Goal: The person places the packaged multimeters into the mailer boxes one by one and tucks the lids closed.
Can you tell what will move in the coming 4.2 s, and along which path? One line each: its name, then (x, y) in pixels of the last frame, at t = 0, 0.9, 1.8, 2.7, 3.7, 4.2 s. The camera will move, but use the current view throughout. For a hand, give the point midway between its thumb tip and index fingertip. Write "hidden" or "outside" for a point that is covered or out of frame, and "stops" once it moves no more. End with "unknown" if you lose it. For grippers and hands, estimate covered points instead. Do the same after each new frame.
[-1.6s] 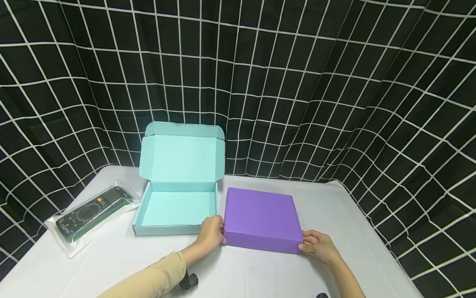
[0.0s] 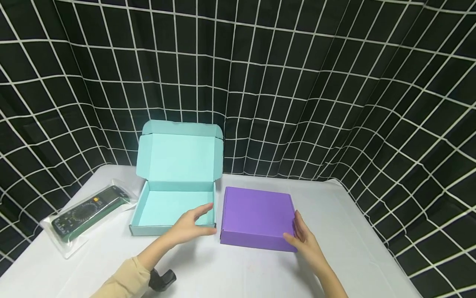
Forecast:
left hand: (219, 217) (194, 216) (182, 215) (163, 212) (138, 212) (132, 210)
right hand: (296, 222) (255, 221) (220, 216) (215, 217) stops

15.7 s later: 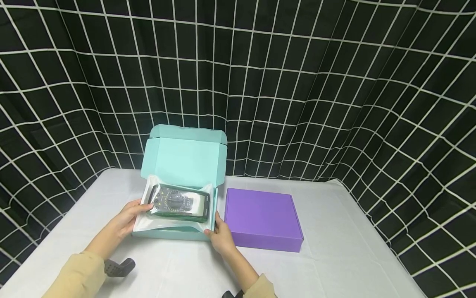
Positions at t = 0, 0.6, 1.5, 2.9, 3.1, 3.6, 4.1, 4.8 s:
right hand: (216, 221) (215, 221) (216, 220) (215, 220) (216, 218) (228, 193) (237, 179) (229, 183)

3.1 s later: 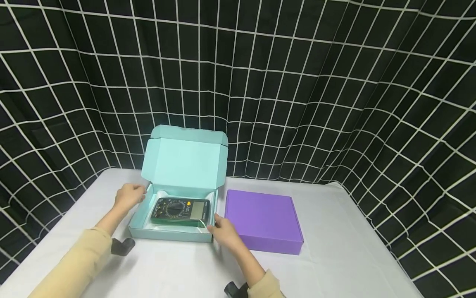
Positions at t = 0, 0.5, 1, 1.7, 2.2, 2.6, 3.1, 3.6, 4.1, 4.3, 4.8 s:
light teal mailer box: (180, 191) (180, 191) (180, 191) (180, 191) (176, 200) (175, 203) (174, 207) (174, 209) stops
left hand: (148, 189) (134, 173) (139, 168) (144, 175) (142, 186) (139, 183) (129, 174) (133, 185) (133, 197) (134, 203) (134, 213)
right hand: (216, 219) (229, 194) (238, 180) (230, 184) (227, 190) (229, 186) (231, 180) (227, 190) (224, 201) (223, 206) (218, 218)

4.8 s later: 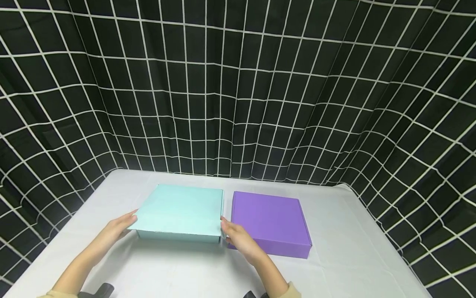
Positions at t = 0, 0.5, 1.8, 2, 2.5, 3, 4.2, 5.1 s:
left hand: (142, 214) (137, 223) (138, 234) (138, 234) (138, 234) (138, 235) (140, 230) (144, 233)
right hand: (225, 220) (223, 229) (223, 236) (223, 236) unknown

